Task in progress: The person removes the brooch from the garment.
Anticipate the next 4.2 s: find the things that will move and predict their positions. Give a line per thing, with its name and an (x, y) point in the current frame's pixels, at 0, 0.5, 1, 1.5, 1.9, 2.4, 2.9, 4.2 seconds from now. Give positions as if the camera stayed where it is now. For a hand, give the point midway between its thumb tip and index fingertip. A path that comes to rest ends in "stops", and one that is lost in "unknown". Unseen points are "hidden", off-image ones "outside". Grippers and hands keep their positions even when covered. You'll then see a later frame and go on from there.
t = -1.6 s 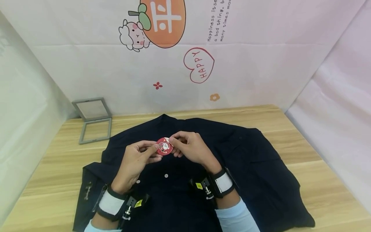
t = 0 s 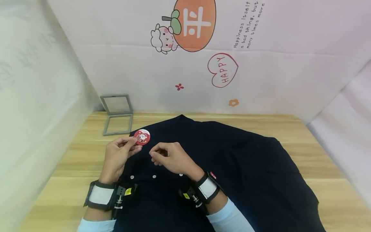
round red and white brooch: (142, 137) (131, 136) (119, 130) (117, 125) (117, 122) (119, 122) (120, 124) hidden
left hand: (141, 138) (130, 137) (118, 132) (115, 127) stops
right hand: (154, 155) (146, 154) (135, 149) (132, 148) (132, 152) stops

